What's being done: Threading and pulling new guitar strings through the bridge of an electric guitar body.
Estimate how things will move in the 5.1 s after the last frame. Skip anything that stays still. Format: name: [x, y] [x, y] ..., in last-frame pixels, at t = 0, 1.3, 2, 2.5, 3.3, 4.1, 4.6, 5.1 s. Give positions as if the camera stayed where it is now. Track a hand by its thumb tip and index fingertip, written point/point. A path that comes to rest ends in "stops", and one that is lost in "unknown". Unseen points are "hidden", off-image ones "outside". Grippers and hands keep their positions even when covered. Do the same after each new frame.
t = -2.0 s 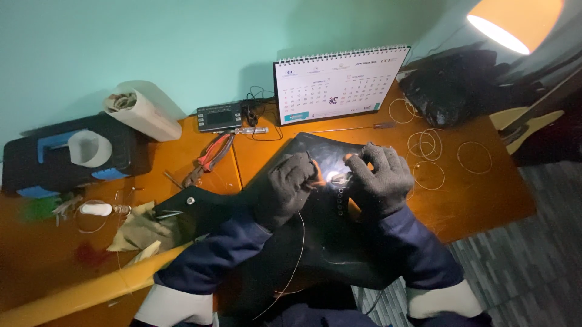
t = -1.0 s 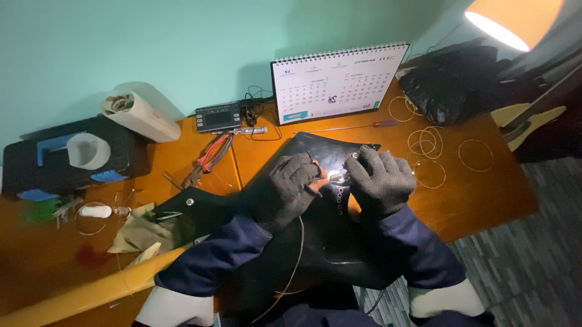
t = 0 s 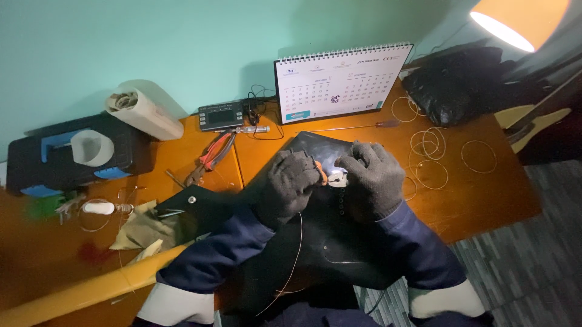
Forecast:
long uncoiled guitar string: [301, 238] [306, 241] [310, 236] [309, 237] [313, 241] [316, 232] [318, 238] [314, 232]
left hand: [320, 177]/[316, 170] [328, 187]/[316, 186] [319, 180]/[316, 181] [322, 176]/[315, 180] [324, 176]/[319, 175] [314, 170]/[312, 162] [319, 175]/[318, 172] [317, 170]/[320, 163]
right hand: [343, 158]/[341, 163] [344, 155]/[347, 167] [359, 147]/[357, 157] [338, 151]/[350, 152] [349, 157]/[342, 166] [345, 156]/[339, 149] [329, 166]/[332, 171] [333, 161]/[335, 158]

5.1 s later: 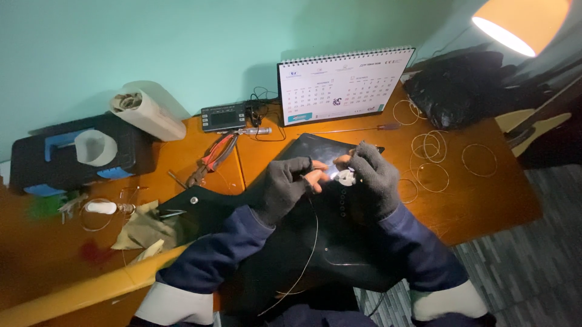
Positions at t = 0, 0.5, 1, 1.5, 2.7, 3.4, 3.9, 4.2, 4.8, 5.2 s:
silver pliers: [348, 178] [361, 185] [350, 187] [337, 189] [359, 176] [480, 195] [465, 189] [460, 200] stops
long uncoiled guitar string: [316, 233] [312, 232] [319, 235] [321, 237] [321, 233] [320, 237] [317, 237] [320, 235] [311, 270] [354, 222]
left hand: [320, 171]/[323, 164] [311, 165]/[320, 163] [323, 170]/[324, 178] [325, 166]/[326, 170] [314, 165]/[318, 168] [320, 160]/[322, 162] [323, 164]/[323, 162] [325, 166]/[325, 164] [339, 187]/[342, 179] [339, 239]/[349, 236]
right hand: [335, 162]/[338, 159] [348, 163]/[343, 160] [337, 167]/[340, 158] [335, 173]/[333, 167] [348, 151]/[347, 151] [470, 193]/[481, 182] [456, 193]/[472, 185] [446, 177]/[462, 163] [340, 176]/[339, 178] [363, 198]/[349, 184]

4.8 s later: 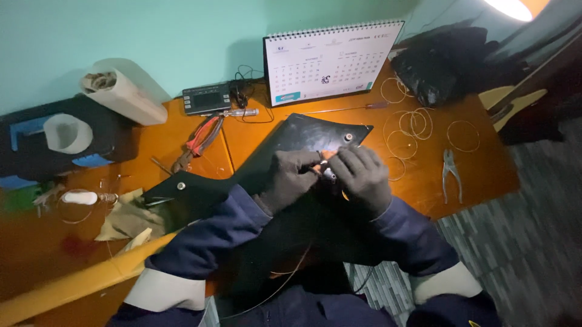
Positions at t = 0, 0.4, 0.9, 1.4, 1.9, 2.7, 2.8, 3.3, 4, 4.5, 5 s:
long uncoiled guitar string: [306, 251] [347, 202] [343, 198] [302, 220] [296, 225] [299, 222] stops
left hand: [330, 167]/[333, 158] [333, 218]/[342, 216] [330, 213]/[340, 211] [327, 195]/[332, 193] [323, 199]/[325, 204] [327, 194]/[326, 196] [329, 192]/[324, 197] [329, 185]/[331, 185] [328, 187]/[330, 182] [329, 185]/[331, 180] [328, 188]/[332, 189]
right hand: [332, 156]/[330, 158] [355, 177]/[341, 164] [335, 174]/[337, 163] [338, 181]/[335, 157] [332, 176]/[332, 172] [326, 162]/[332, 166] [319, 176]/[325, 177] [325, 181]/[330, 173] [325, 178]/[331, 173] [336, 173]/[339, 166] [330, 179]/[331, 174]

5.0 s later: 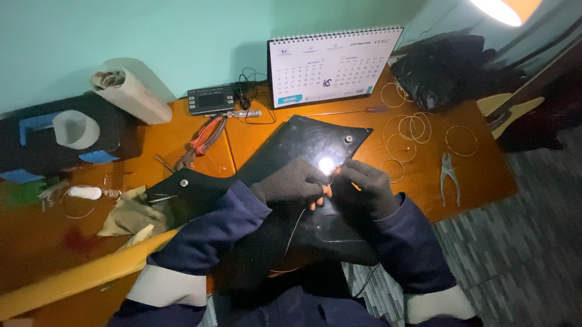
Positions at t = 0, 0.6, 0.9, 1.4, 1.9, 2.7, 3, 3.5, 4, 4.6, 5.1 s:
left hand: [329, 188]/[333, 189] [327, 186]/[331, 179] [327, 186]/[331, 182] [328, 186]/[331, 179] [328, 187]/[332, 181] [327, 184]/[332, 181] [329, 181]/[329, 189] [329, 182]/[328, 191] [329, 176]/[330, 183] [328, 176]/[332, 178] [328, 177]/[332, 176]
right hand: [331, 179]/[332, 174] [335, 169]/[339, 165] [331, 177]/[333, 171] [338, 178]/[338, 171] [329, 175]/[333, 170] [323, 176]/[333, 176] [342, 172]/[342, 155] [366, 188]/[353, 176] [340, 184]/[346, 183] [339, 182]/[349, 168] [343, 182]/[350, 166]

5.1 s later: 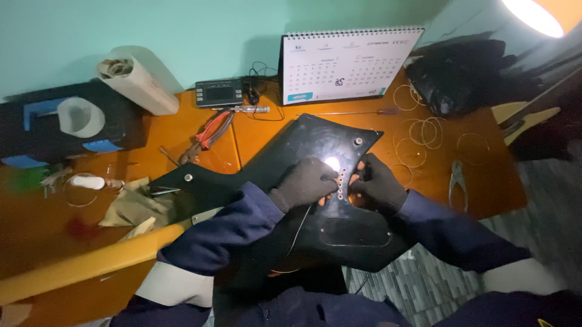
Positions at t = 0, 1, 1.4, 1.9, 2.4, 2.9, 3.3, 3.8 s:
left hand: [334, 179]/[339, 178] [339, 180]/[338, 186] [337, 179]/[338, 182] [335, 178]/[338, 184] [339, 180]/[342, 184] [336, 174]/[340, 170] stops
right hand: [349, 185]/[357, 168] [374, 157]/[362, 168] [364, 154]/[346, 169] [370, 161]/[354, 165] [349, 178]/[346, 169] [348, 177]/[344, 170] [361, 185]/[348, 168] [367, 187]/[350, 166]

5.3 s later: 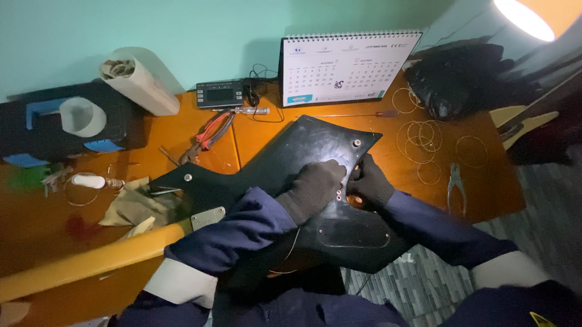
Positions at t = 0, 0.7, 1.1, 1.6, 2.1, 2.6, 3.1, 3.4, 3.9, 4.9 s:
long uncoiled guitar string: [296, 236] [292, 240] [295, 240] [303, 231] [301, 224] [338, 178] [341, 177] [341, 177] [390, 177] [388, 175]
left hand: [338, 179]/[335, 177] [329, 180]/[336, 177] [333, 181]/[336, 175] [347, 180]/[348, 170] [334, 178]/[342, 170] [335, 178]/[340, 173] [337, 177]/[340, 176] [338, 177]/[342, 174] [341, 173]/[342, 179] [342, 174]/[341, 173]
right hand: [345, 185]/[354, 163] [337, 187]/[347, 163] [346, 187]/[353, 163] [391, 183]/[401, 167] [529, 206]/[515, 210] [391, 180]/[382, 171] [365, 188]/[351, 177] [369, 186]/[369, 162] [407, 217]/[401, 199] [404, 192]/[412, 179]

